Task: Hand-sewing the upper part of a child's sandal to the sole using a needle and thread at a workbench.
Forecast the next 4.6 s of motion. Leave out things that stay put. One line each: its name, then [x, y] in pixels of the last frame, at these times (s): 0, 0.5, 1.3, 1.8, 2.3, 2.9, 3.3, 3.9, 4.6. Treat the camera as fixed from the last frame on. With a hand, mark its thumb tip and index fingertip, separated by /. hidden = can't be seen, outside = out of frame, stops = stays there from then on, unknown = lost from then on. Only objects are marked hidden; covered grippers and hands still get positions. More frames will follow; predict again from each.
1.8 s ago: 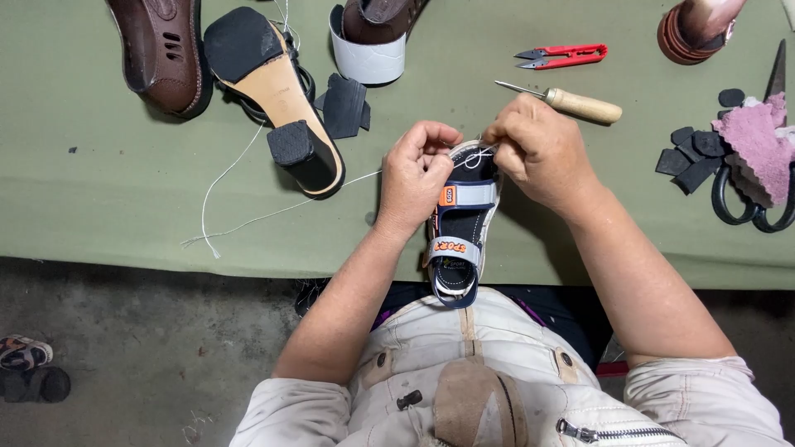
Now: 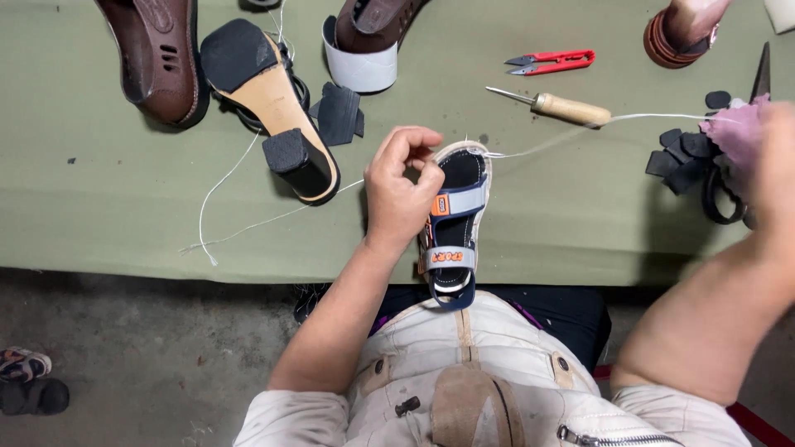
child's navy and orange sandal: [456, 223] [446, 253] [452, 253] [448, 250] [449, 256] [459, 249] [463, 249] [457, 254] [458, 254]
white sewing thread: [503, 155] [485, 201] [483, 194] [472, 189] [490, 195] [483, 188] [475, 177] [456, 179] [489, 181]
left hand: [423, 161]/[436, 141] [443, 178]/[477, 152] [441, 160]/[438, 169] [434, 157]/[401, 181] [422, 165]/[391, 182] [453, 182]/[453, 186] [454, 188]/[450, 185] [406, 162]/[419, 191] [419, 156]/[426, 186]
right hand: [717, 108]/[732, 136] [477, 228]/[479, 221] [526, 202]/[533, 226] [554, 210]/[549, 234] [558, 188]/[559, 218] [533, 212]/[519, 209] [477, 138]/[463, 151] [457, 129]/[450, 150] [488, 116]/[483, 136]

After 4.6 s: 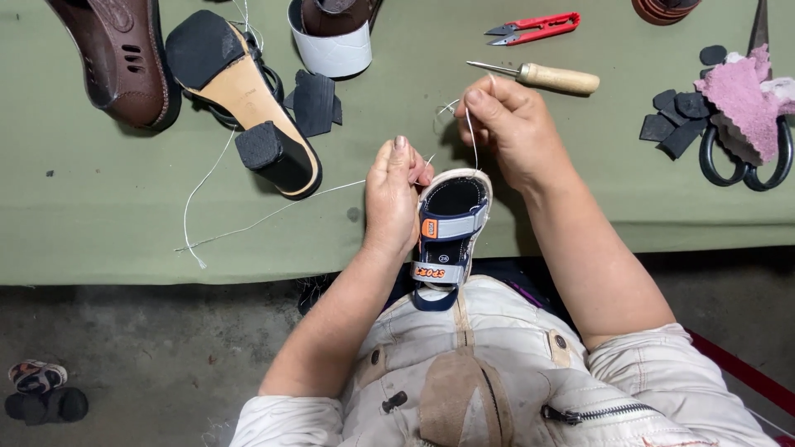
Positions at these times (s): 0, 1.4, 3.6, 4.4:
child's navy and orange sandal: [448, 237] [450, 234] [443, 221] [443, 226]
wooden-handled awl: [540, 76] [540, 76] hidden [470, 181]
white sewing thread: [475, 159] [493, 168] [489, 157] [486, 167]
left hand: [401, 138]/[411, 170] [439, 178]/[437, 178] [426, 156]/[427, 147] [429, 165]/[428, 155]
right hand: [468, 90]/[465, 112] [611, 98]/[599, 101] [723, 155]/[725, 152] [490, 220]/[479, 191]

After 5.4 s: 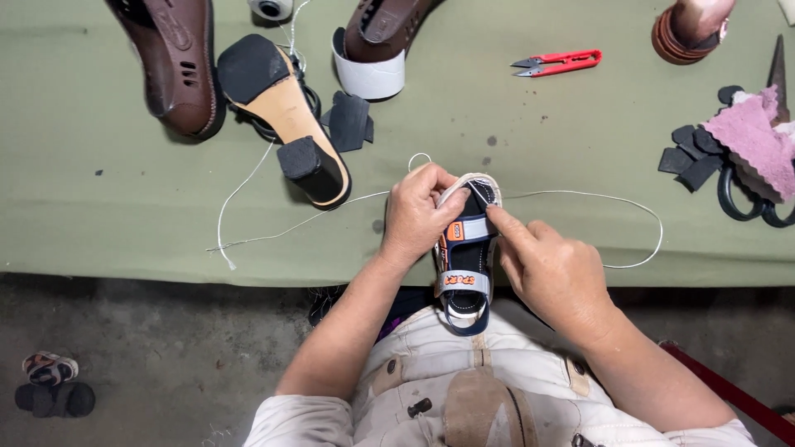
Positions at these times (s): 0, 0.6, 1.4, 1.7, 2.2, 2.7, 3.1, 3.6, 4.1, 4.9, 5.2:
wooden-handled awl: [488, 206] [479, 204] [497, 223] [502, 222] [497, 224] [502, 223] [499, 222] [498, 226] [493, 224] stops
white sewing thread: [509, 195] [505, 193] [509, 195] [510, 196] [509, 199] [458, 176] [455, 176] [460, 181] [469, 183] [476, 190] [477, 189]
left hand: [462, 191]/[456, 185] [462, 193]/[451, 192] [459, 193]/[458, 182] [461, 192]/[460, 186] [460, 195]/[460, 193] [447, 169]/[444, 172] [445, 175]/[439, 181] [450, 174]/[451, 184] [454, 175]/[457, 185] [466, 182]/[467, 190] [463, 181]/[468, 192]
right hand: [507, 244]/[490, 210] [490, 237]/[481, 203] [480, 247]/[510, 211] [494, 234]/[513, 224] [508, 231]/[495, 234] [501, 236]/[512, 224] [501, 231]/[504, 224] [500, 238]/[491, 211] [485, 234]/[489, 219] [490, 231]/[486, 213] [490, 231]/[486, 214]

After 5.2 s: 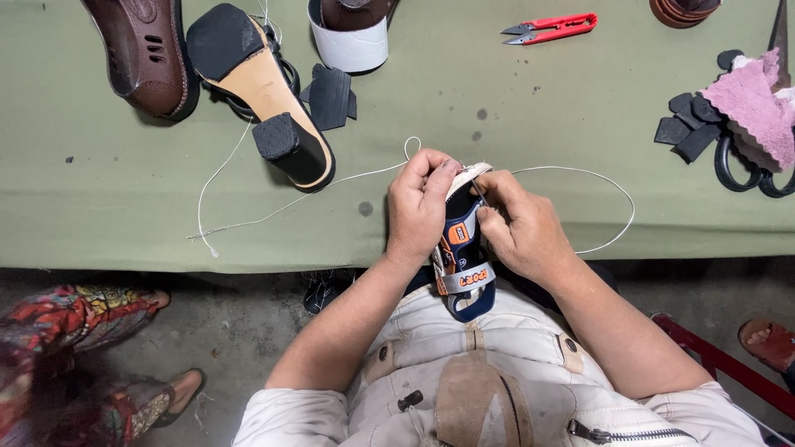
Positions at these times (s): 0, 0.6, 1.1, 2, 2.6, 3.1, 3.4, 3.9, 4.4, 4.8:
left hand: [449, 159]/[456, 170] [466, 186]/[459, 174] [464, 182]/[461, 172] [468, 169]/[470, 163] [461, 167]/[466, 167] [479, 180]/[479, 148] [474, 170]/[479, 154] [473, 170]/[472, 166] [466, 171]/[466, 175] [465, 172]/[464, 176]
right hand: [479, 210]/[475, 192] [477, 211]/[471, 174] [478, 214]/[473, 159] [490, 213]/[485, 155] [486, 212]/[476, 162] [495, 206]/[477, 161] [494, 210]/[480, 165] stops

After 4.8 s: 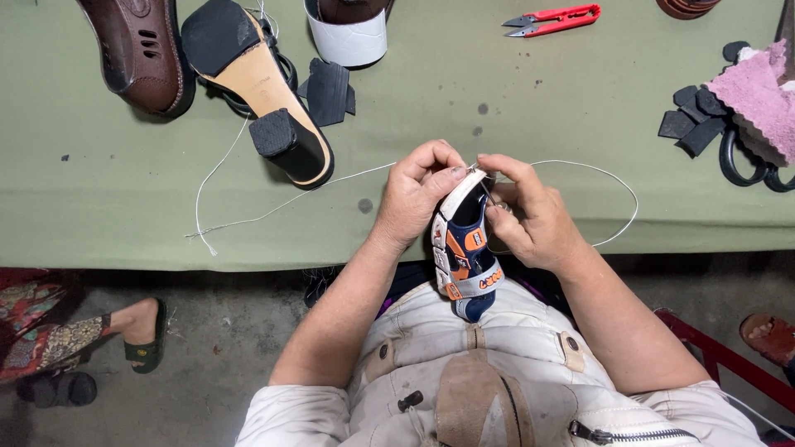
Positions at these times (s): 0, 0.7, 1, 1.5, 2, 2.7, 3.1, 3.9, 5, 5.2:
left hand: [466, 169]/[465, 173] [467, 173]/[466, 148] [472, 174]/[474, 150] [480, 174]/[483, 152] [477, 175]/[488, 161] [473, 168]/[477, 169] [468, 169]/[470, 148] [473, 175]/[476, 168] [474, 170]/[470, 166] [471, 166]/[466, 159]

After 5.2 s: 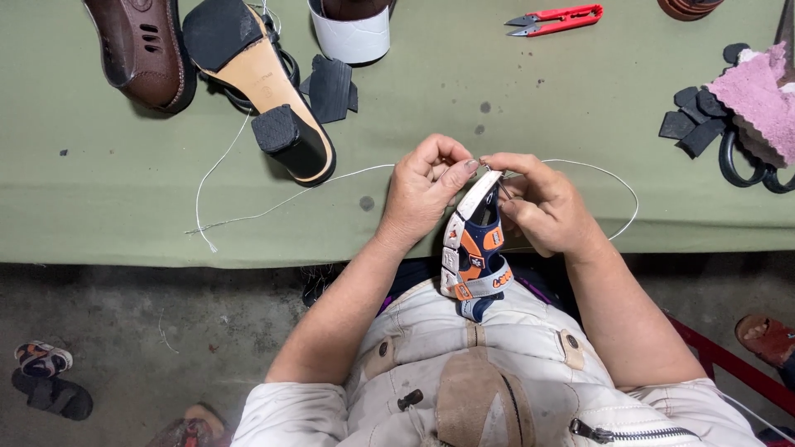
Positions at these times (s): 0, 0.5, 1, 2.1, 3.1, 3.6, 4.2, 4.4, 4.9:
child's navy and orange sandal: [475, 246] [475, 246] [470, 246] [461, 242] [457, 240] [452, 241] [451, 240] [450, 234] [452, 230]
wooden-handled awl: [508, 194] [508, 195] [497, 190] hidden hidden hidden [473, 177] [479, 179] [488, 185]
white sewing thread: [483, 164] [484, 165] [475, 161] [452, 165] [441, 163] [438, 166] [453, 169] [465, 167] [461, 171]
left hand: [473, 165]/[469, 158] [485, 174]/[487, 153] [480, 165]/[478, 158] [456, 165]/[450, 171] [444, 168]/[441, 173] [439, 168]/[436, 175] [449, 189]/[438, 171] [439, 176]/[438, 161] [436, 169]/[443, 146]
right hand: [504, 206]/[486, 162] [504, 205]/[487, 163] [496, 203]/[480, 159] [464, 188]/[474, 189] [467, 185]/[468, 181] [452, 182]/[464, 187] [463, 185]/[478, 174] [481, 190]/[488, 180] [504, 193]/[505, 189]

